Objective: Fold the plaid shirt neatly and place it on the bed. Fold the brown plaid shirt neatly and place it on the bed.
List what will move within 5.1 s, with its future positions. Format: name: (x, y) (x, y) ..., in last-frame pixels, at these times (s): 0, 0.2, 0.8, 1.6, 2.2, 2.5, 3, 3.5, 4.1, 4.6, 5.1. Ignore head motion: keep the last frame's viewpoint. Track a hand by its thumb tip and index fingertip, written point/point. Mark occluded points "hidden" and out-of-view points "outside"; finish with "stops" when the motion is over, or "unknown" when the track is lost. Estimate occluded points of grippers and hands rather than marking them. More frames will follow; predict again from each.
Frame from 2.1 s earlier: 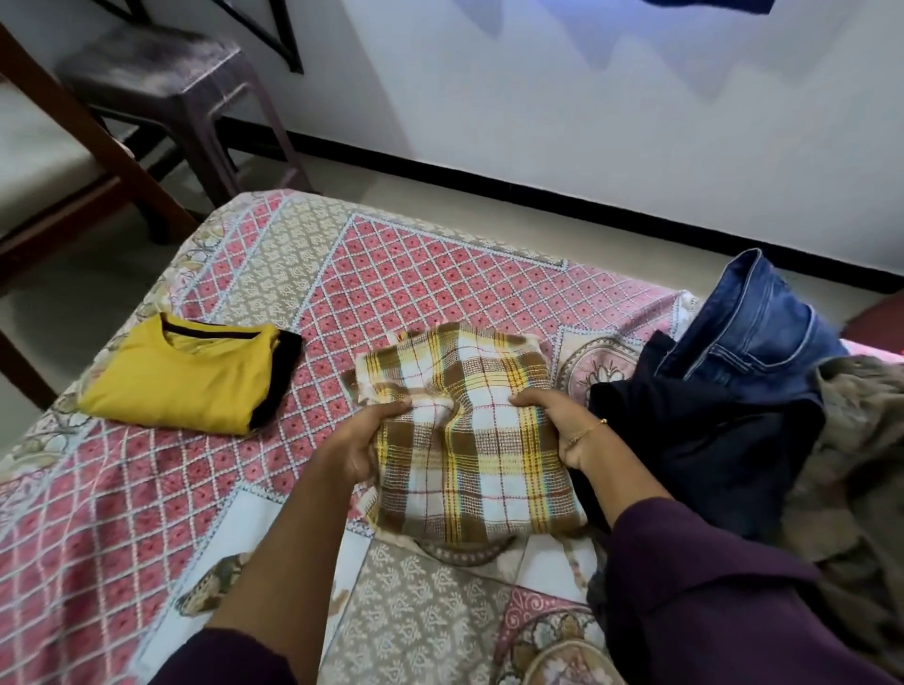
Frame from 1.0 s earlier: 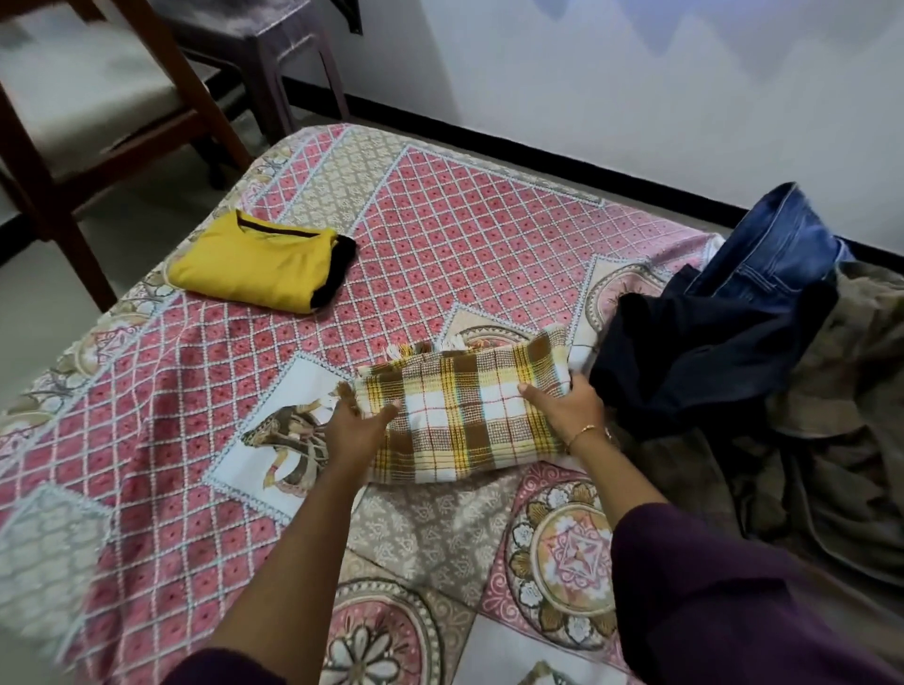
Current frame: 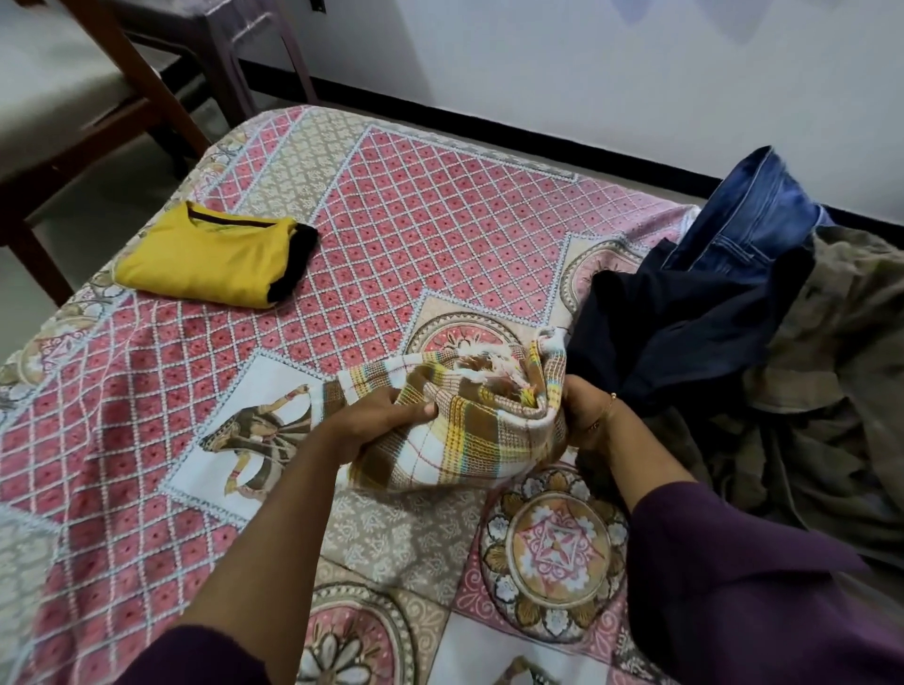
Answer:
yellow and white plaid shirt: (452, 421) (460, 419) (441, 411) (434, 408) (440, 418) (439, 418) (416, 433) (214, 413) (160, 355) (128, 358) (135, 380)
left hand: (450, 403)/(426, 397) (409, 386)/(412, 393) (353, 351)/(372, 385) (363, 409)/(343, 434) (376, 408)/(327, 436) (363, 395)/(342, 414) (339, 406)/(366, 426) (104, 349)/(120, 367) (91, 292)/(96, 323) (147, 291)/(115, 277) (516, 375)/(498, 361)
right hand: (525, 403)/(513, 411) (531, 412)/(521, 414) (510, 333)/(512, 360) (521, 369)/(547, 373) (529, 384)/(532, 392) (494, 345)/(516, 362) (479, 349)/(460, 371) (314, 357)/(310, 359) (279, 330)/(285, 343) (297, 341)/(287, 361) (595, 415)/(583, 415)

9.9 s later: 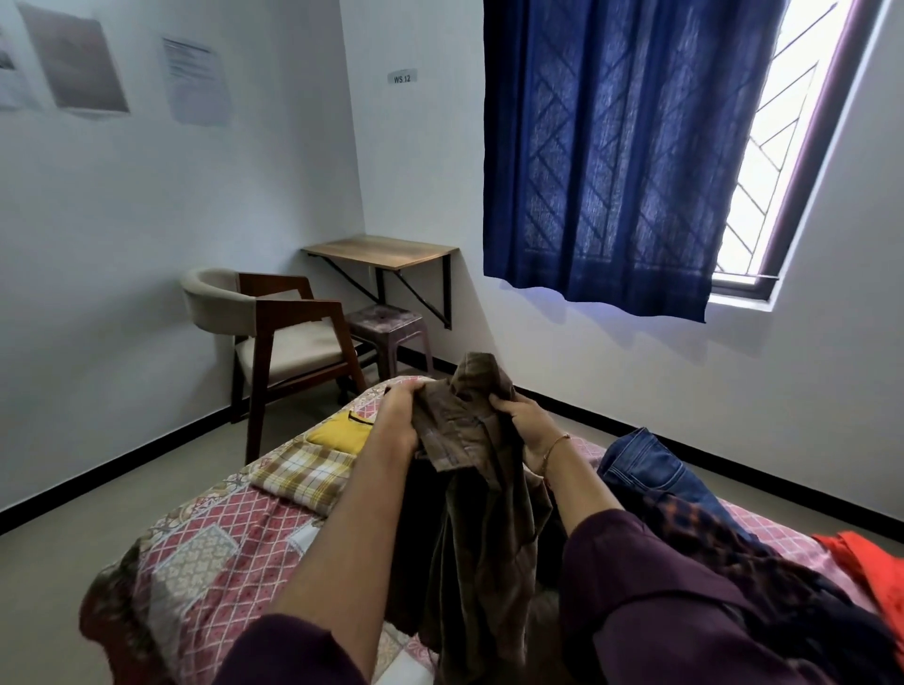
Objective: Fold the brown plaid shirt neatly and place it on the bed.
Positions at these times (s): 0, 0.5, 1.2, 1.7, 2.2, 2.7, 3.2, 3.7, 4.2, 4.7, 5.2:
dark brown plaid shirt: (473, 508) (477, 512) (512, 531) (507, 530) (508, 542) (521, 559) (512, 583) (518, 601) (528, 611) stops
left hand: (423, 374)/(443, 379) (486, 354)/(509, 353) (479, 408)/(479, 414) (466, 372)/(453, 362) (531, 411)/(524, 381) (552, 409)/(549, 415) (507, 439)/(509, 421) (525, 465)/(527, 461) (529, 464)/(519, 453) (512, 472)/(513, 458) (508, 469)/(506, 455)
right hand: (484, 404)/(475, 397) (507, 383)/(496, 368) (611, 393)/(608, 399) (626, 447)/(641, 474) (609, 438)/(615, 422) (544, 432)/(558, 424) (519, 445)/(527, 433) (528, 464)/(538, 457) (535, 468)/(533, 460) (529, 470)/(526, 463) (529, 473)/(529, 453)

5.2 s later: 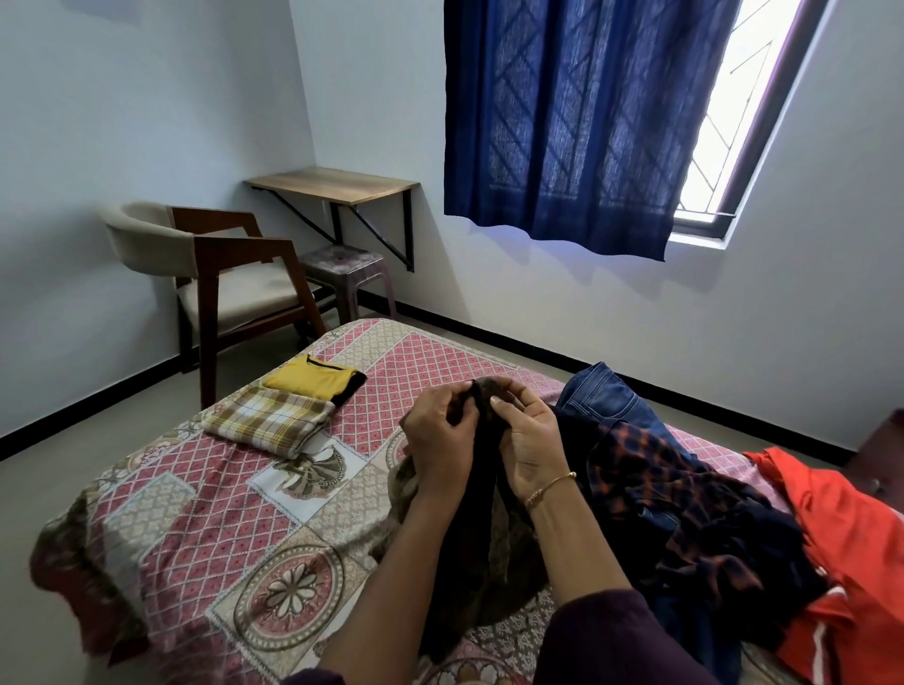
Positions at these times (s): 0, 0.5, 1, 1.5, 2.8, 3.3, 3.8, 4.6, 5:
dark brown plaid shirt: (483, 525) (480, 523) (469, 530) (466, 533) (480, 529) (475, 526) (477, 519) stops
left hand: (467, 398)/(466, 384) (468, 398)/(472, 388) (460, 412)/(470, 401) (464, 421)/(481, 385) (465, 405)/(463, 412) (470, 426)/(476, 404) (471, 412)/(467, 399) (469, 401)/(469, 393) (463, 403)/(464, 395)
right hand: (489, 400)/(488, 381) (493, 392)/(504, 381) (472, 415)/(487, 394) (477, 429)/(480, 403) (486, 419)/(472, 398) (481, 420)/(477, 401) (494, 399)/(491, 398) (488, 399)/(483, 393) (481, 408)/(480, 396)

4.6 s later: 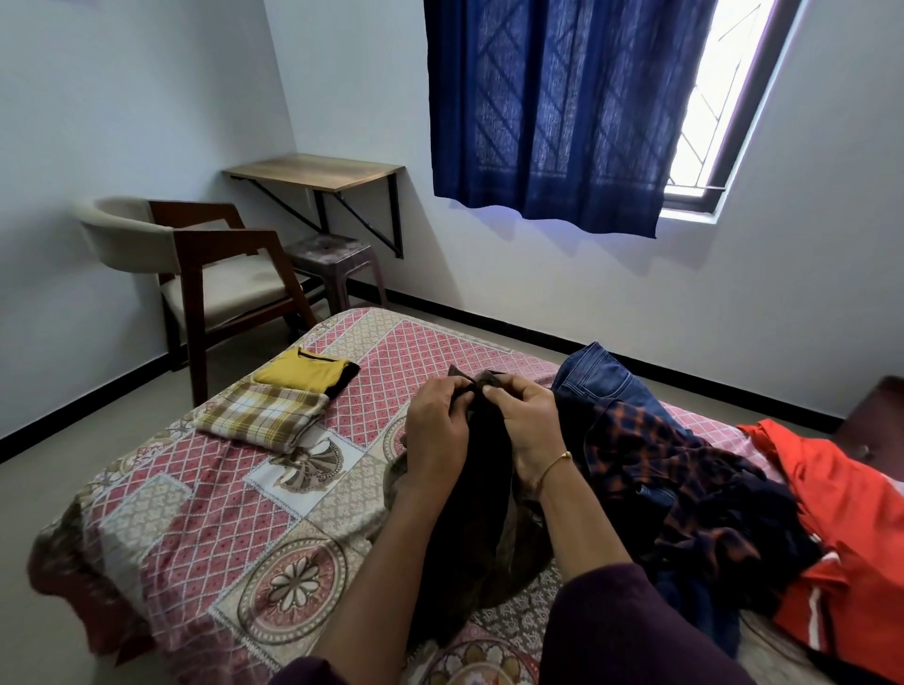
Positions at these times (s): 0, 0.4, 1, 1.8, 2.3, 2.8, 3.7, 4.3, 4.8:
left hand: (462, 390)/(461, 382) (457, 392)/(456, 384) (468, 414)/(471, 384) (459, 395)/(459, 396) (444, 384)/(452, 386) (455, 398)/(460, 383) (460, 395)/(453, 400) (464, 417)/(472, 393) (465, 373)/(487, 369)
right hand: (481, 387)/(476, 381) (475, 396)/(473, 384) (477, 410)/(468, 392) (467, 409)/(465, 399) (468, 377)/(459, 382) (470, 397)/(473, 396) (471, 390)/(470, 396) (503, 374)/(496, 379) (498, 379)/(504, 376)

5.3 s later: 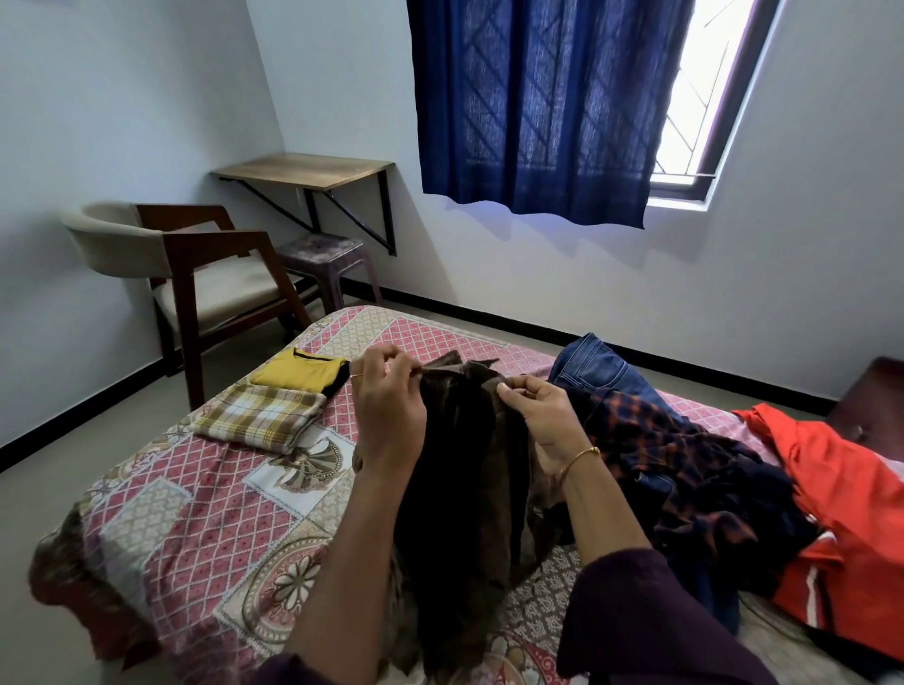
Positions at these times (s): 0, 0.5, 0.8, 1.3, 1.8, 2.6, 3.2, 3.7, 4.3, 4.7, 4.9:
left hand: (410, 376)/(413, 369) (465, 411)/(476, 410) (456, 410)/(471, 414) (459, 394)/(468, 397) (467, 391)/(471, 372) (458, 384)/(456, 380) (462, 395)/(464, 392) (454, 390)/(463, 397) (454, 395)/(457, 390) (460, 348)/(476, 336) (463, 368)/(463, 361)
right hand: (495, 390)/(492, 389) (492, 392)/(483, 364) (482, 395)/(480, 356) (467, 413)/(467, 399) (478, 377)/(469, 374) (468, 389)/(467, 375) (471, 397)/(466, 384) (469, 398)/(472, 378) (462, 412)/(467, 403) (470, 366)/(465, 356) (476, 370)/(471, 363)

